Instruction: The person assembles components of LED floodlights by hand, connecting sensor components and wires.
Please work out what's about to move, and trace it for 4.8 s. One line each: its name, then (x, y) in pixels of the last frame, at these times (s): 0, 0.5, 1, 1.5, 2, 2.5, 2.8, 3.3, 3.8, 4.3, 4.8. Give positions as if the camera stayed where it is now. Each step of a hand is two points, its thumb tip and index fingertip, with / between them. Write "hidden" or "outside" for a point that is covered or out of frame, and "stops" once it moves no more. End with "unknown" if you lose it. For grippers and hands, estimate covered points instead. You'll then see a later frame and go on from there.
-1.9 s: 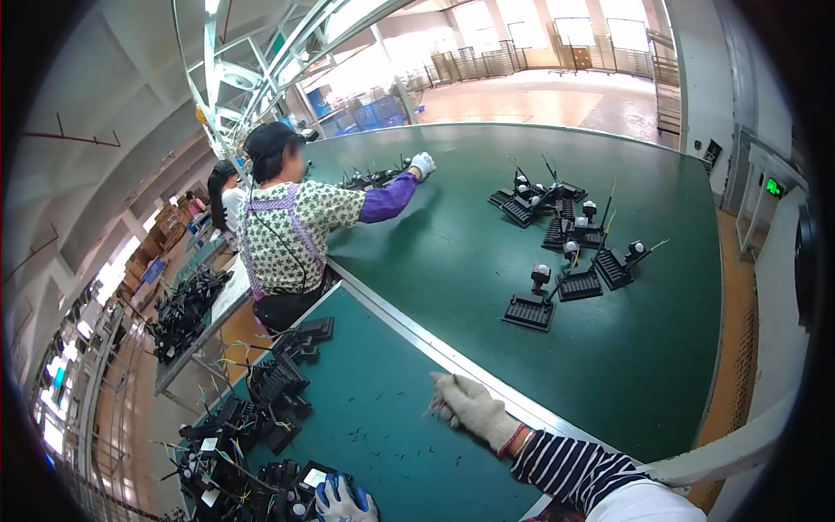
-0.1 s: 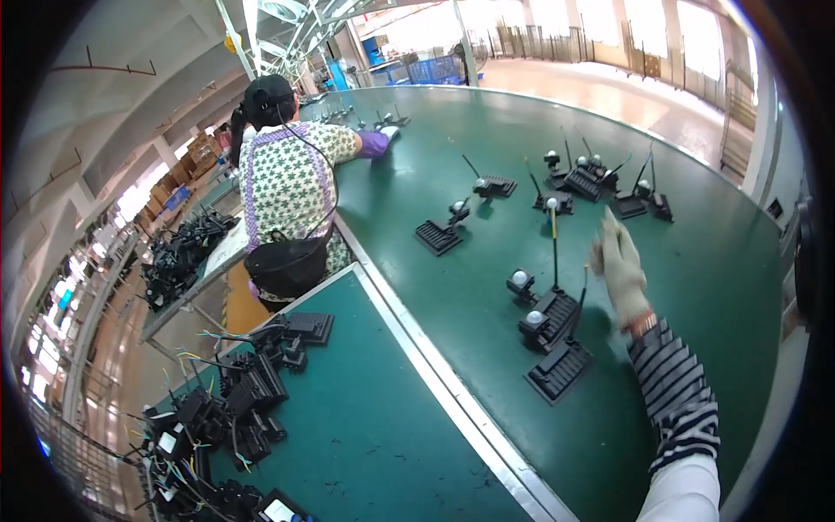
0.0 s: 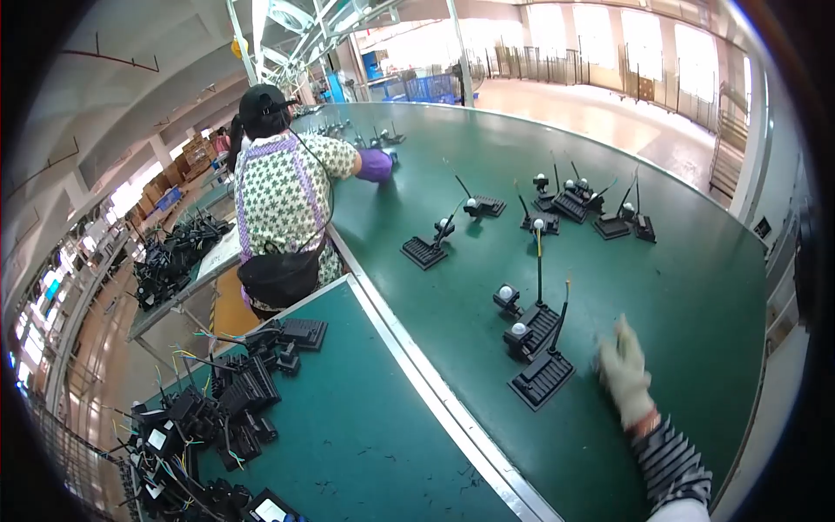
black LED floodlight with motion sensor: (270, 509) (295, 521) outside outside outside outside outside outside outside outside outside

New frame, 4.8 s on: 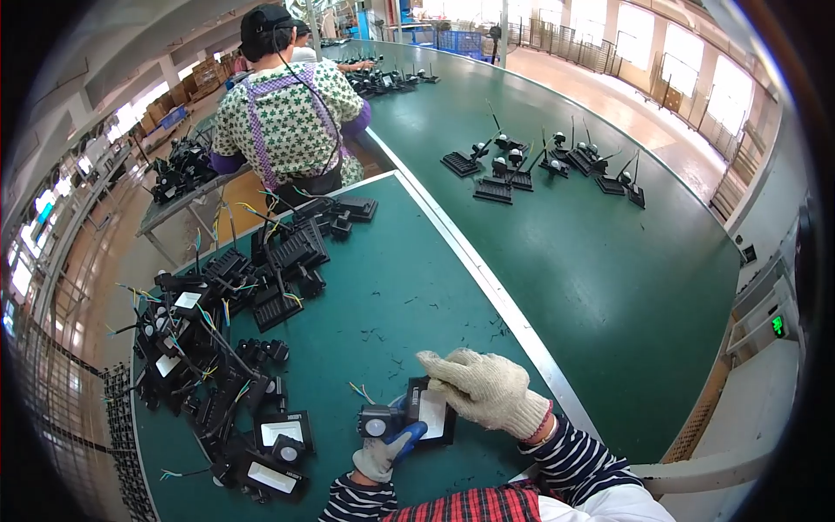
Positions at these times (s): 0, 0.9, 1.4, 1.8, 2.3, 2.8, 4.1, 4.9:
black LED floodlight with motion sensor: (423, 412) (431, 393) (392, 402) (394, 403) (398, 404) (404, 432) (434, 421) (400, 432)
left hand: (425, 429)/(415, 402) (400, 412)/(351, 373) (412, 421)/(404, 396) (415, 417)/(399, 384) (420, 419)/(408, 382) (427, 425)/(429, 402) (453, 455)/(447, 421) (459, 453)/(444, 416)
right hand: (435, 390)/(425, 357) (461, 371)/(466, 343) (429, 388)/(431, 363) (467, 356)/(463, 343) (418, 383)/(422, 376) (407, 408)/(402, 378) (443, 356)/(437, 361) (410, 405)/(403, 392)

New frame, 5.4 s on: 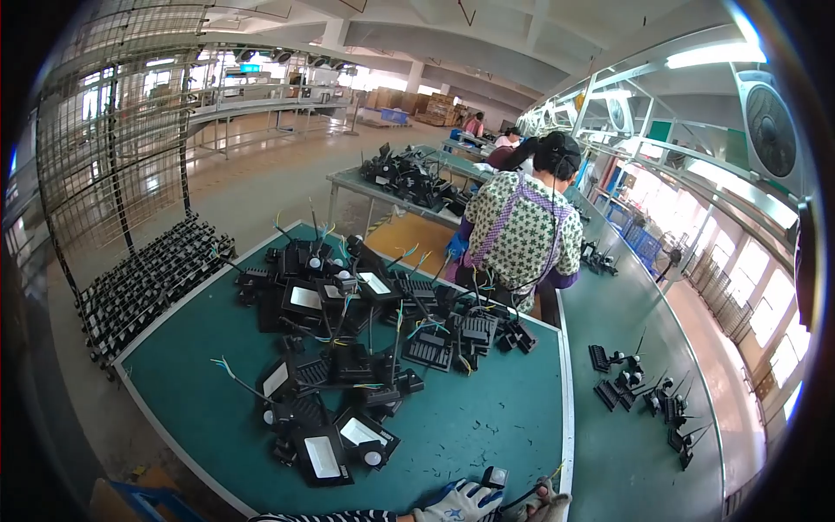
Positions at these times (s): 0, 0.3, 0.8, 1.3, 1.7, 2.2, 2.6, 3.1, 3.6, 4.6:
black LED floodlight with motion sensor: (491, 500) (495, 503) (499, 502) (496, 502) (496, 505) (504, 505) (628, 480) (634, 487) stops
black LED floodlight with motion sensor: (365, 437) (365, 437) (365, 437) (365, 437) (365, 437) (365, 437) (365, 437) (367, 441) (467, 477) (478, 473)
left hand: outside/(502, 499) (508, 521)/(513, 499) (505, 516)/(508, 508) (504, 514)/(517, 500) (505, 515)/(517, 504) (494, 521)/(513, 492) (370, 496)/(356, 458) (365, 468)/(365, 436) (475, 476)/(470, 455) (466, 496)/(466, 478)
right hand: (525, 502)/(526, 490) (546, 493)/(540, 494) (530, 496)/(529, 482) (522, 495)/(520, 484) (530, 503)/(524, 495) (594, 477)/(584, 474) (668, 469)/(667, 464) (591, 480)/(578, 487) (495, 498)/(499, 484) (519, 486)/(526, 481)

